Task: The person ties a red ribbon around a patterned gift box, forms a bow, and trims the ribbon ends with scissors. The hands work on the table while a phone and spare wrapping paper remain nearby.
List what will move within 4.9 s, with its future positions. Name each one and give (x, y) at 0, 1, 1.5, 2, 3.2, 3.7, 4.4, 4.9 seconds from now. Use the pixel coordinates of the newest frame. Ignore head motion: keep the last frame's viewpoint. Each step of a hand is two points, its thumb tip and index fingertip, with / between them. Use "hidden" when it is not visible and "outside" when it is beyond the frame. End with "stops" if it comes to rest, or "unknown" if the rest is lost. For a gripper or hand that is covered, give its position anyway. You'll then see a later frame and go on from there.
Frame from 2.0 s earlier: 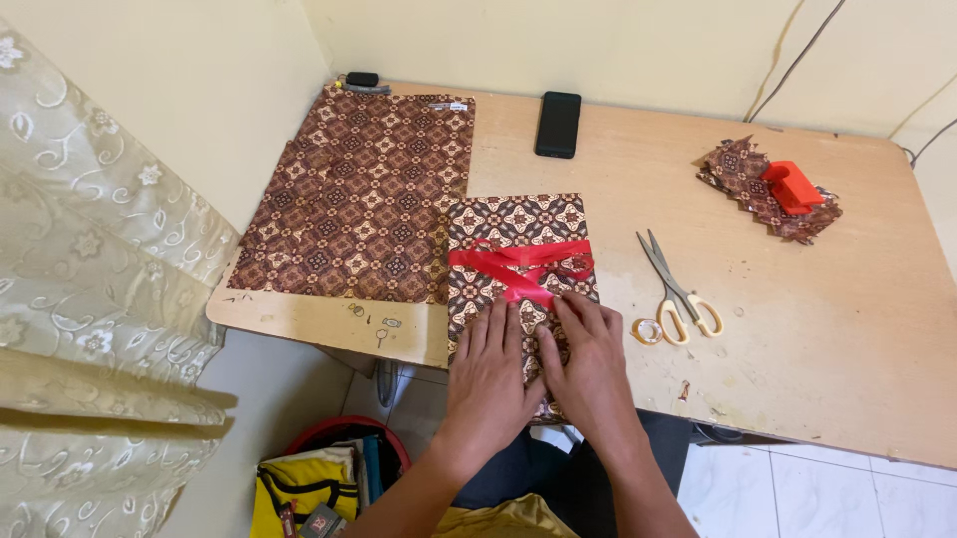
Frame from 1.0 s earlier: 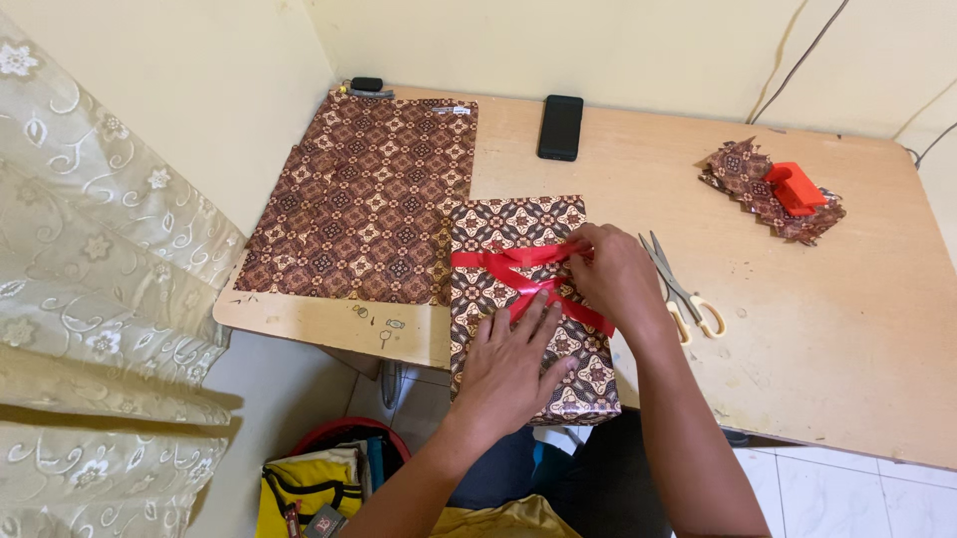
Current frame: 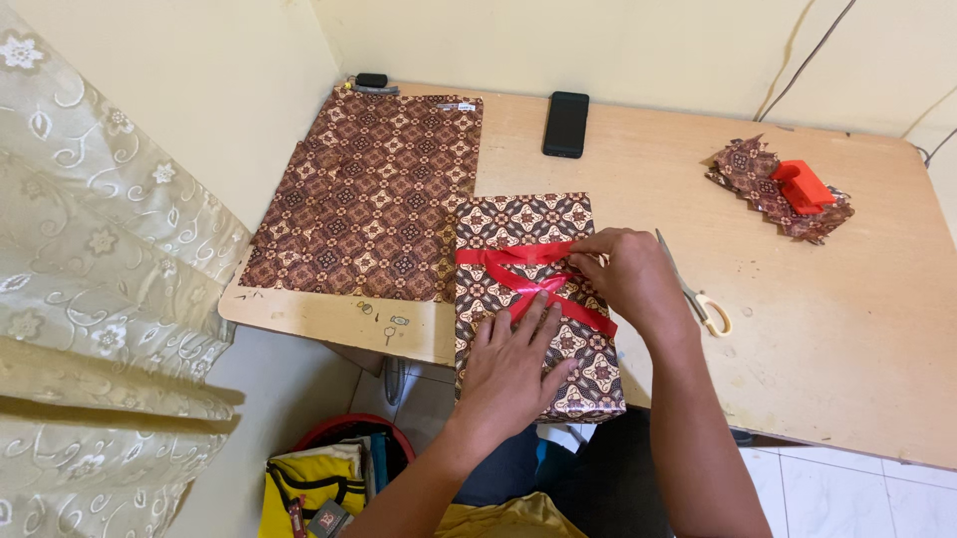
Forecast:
red satin ribbon: (529, 273) (531, 272) (531, 271) (556, 268) (560, 275) (538, 269) stops
left hand: (576, 359)/(551, 307) (533, 348)/(513, 315) (532, 345)/(526, 303) (551, 281)/(541, 266) (574, 265)/(568, 241) (482, 252)/(478, 238) (523, 343)/(504, 306) (526, 353)/(511, 314)
right hand: (573, 259)/(575, 248) (545, 342)/(560, 305) (543, 343)/(550, 301) (531, 338)/(551, 297) (531, 337)/(543, 297) (530, 337)/(542, 295) (533, 342)/(549, 298) (537, 346)/(538, 308)

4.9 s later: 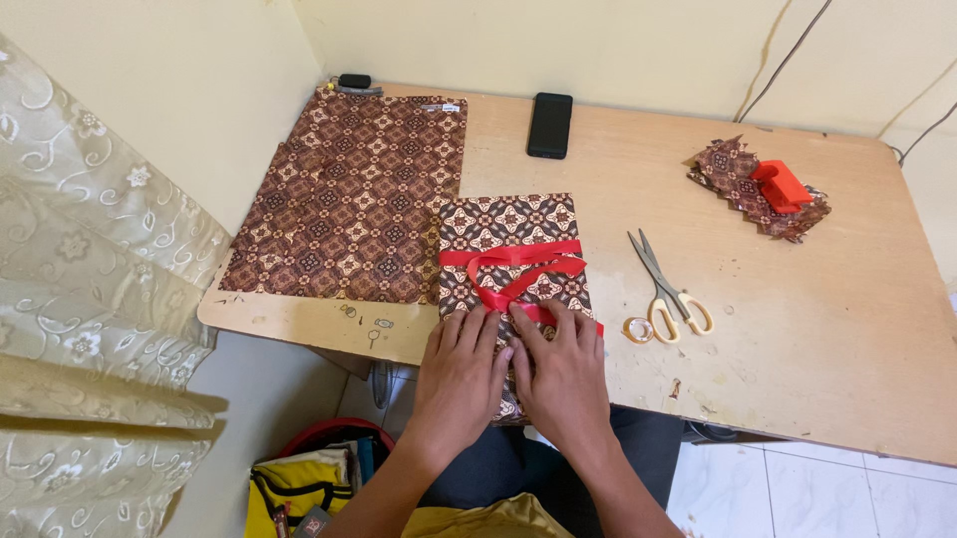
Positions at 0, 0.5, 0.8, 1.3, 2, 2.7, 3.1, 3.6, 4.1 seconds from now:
red satin ribbon: (513, 273) (515, 273) (515, 268) (516, 270) (548, 265) (534, 268) (525, 263) (517, 268) (517, 265)
left hand: (506, 354)/(492, 315) (517, 346)/(507, 305) (515, 340)/(505, 304) (514, 342)/(509, 306) (559, 267)/(554, 255) (541, 233)/(535, 229) (509, 256)/(509, 246) (488, 281)/(476, 263) (482, 267)/(470, 266)
right hand: (517, 346)/(517, 308) (522, 345)/(527, 298) (523, 332)/(530, 290) (520, 334)/(527, 289) (517, 330)/(524, 295) (515, 329)/(523, 291) (516, 330)/(525, 291) (521, 320)/(520, 285) (541, 297)/(561, 293)

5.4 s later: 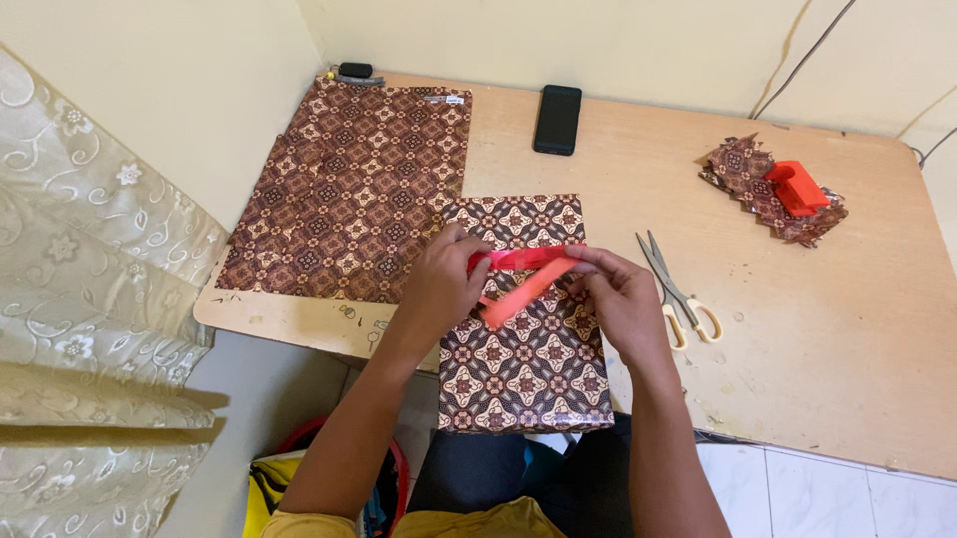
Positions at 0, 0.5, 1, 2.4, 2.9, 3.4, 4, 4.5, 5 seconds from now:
red satin ribbon: (520, 269) (512, 264) (515, 276) (508, 285) (508, 279) (514, 284) (518, 279) stops
left hand: (489, 257)/(487, 246) (495, 279)/(488, 249) (483, 266)/(486, 252) (486, 269)/(474, 245) (527, 375)/(515, 334) (532, 380)/(506, 330) (538, 373)/(512, 314) (542, 363)/(515, 301) (553, 350)/(525, 294)
right hand: (587, 275)/(567, 250) (529, 285)/(527, 265) (537, 289)/(532, 277) (524, 327)/(508, 309) (526, 316)/(522, 292) (536, 379)/(540, 336) (586, 328)/(582, 313) (597, 321)/(594, 306) (606, 318)/(599, 309)

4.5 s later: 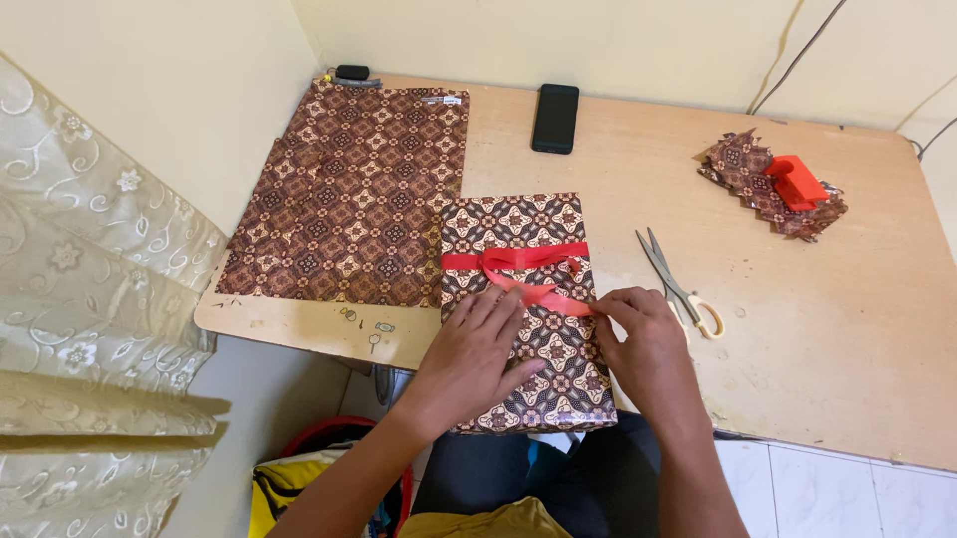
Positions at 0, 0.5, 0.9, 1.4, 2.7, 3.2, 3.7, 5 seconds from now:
left hand: (543, 363)/(515, 301) (554, 350)/(526, 293) (553, 350)/(517, 291) (550, 348)/(521, 290) (551, 350)/(515, 295) (551, 348)/(514, 289) (488, 342)/(491, 318) (523, 289)/(517, 280)
right hand: (599, 320)/(595, 305) (607, 316)/(600, 308) (559, 298)/(578, 276) (566, 259)/(569, 244) (558, 295)/(573, 247) (542, 297)/(538, 278) (535, 299)/(539, 284) (534, 301)/(540, 286)

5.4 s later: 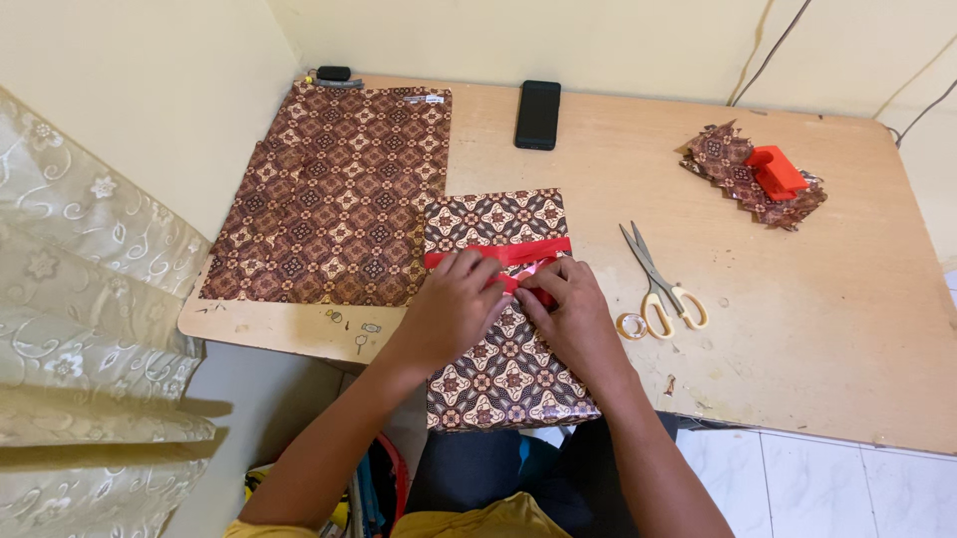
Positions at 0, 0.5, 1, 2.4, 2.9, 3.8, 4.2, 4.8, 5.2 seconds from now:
left hand: (512, 303)/(499, 287) (522, 334)/(502, 292) (526, 335)/(502, 289) (527, 330)/(500, 281) (524, 329)/(500, 278) (527, 329)/(501, 278) (528, 329)/(506, 279) (530, 334)/(505, 280) (504, 309)/(492, 269)
right hand: (520, 296)/(526, 283) (522, 294)/(525, 281) (521, 291)/(525, 272) (522, 296)/(520, 271) (518, 287)/(519, 265) (528, 293)/(530, 272) (551, 275)/(556, 259) (549, 271)/(547, 254) (517, 295)/(513, 271)

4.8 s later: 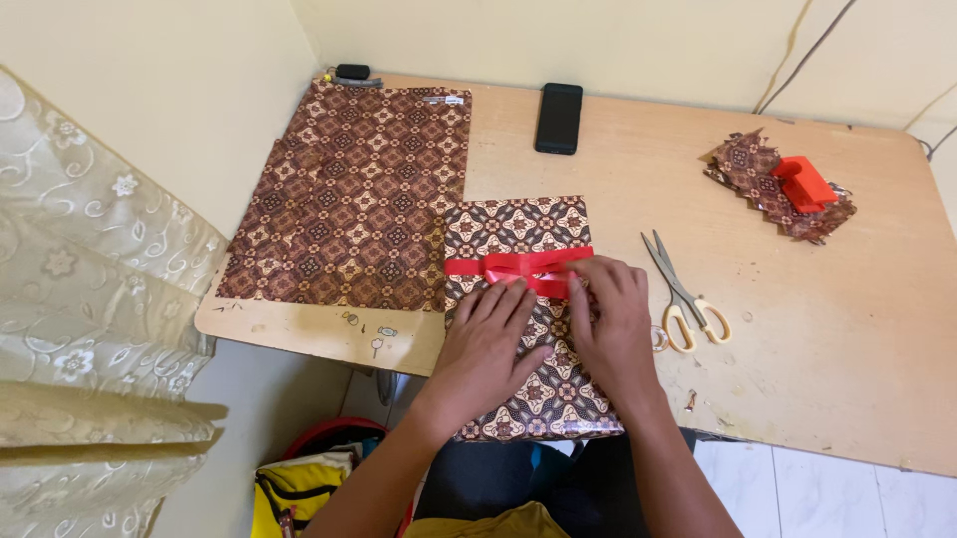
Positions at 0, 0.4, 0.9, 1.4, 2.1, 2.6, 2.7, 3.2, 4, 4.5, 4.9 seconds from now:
red satin ribbon: (523, 271) (521, 271) (521, 277) (530, 325) (525, 332) stops
patterned gift box: (523, 314) (523, 314) (523, 314) (530, 359) (523, 360) stops
left hand: (551, 347)/(527, 290) (526, 320)/(514, 279) (521, 329)/(506, 292) (520, 386)/(502, 349) (514, 405)/(525, 355) (517, 404)/(523, 355) stops
right hand: (574, 284)/(573, 267) (539, 307)/(536, 282) (540, 319)/(534, 289) (539, 389)/(535, 343) (538, 397)/(535, 360) (548, 387)/(564, 350) (546, 387)/(560, 349) (544, 390)/(547, 346) (534, 382)/(538, 344) stops

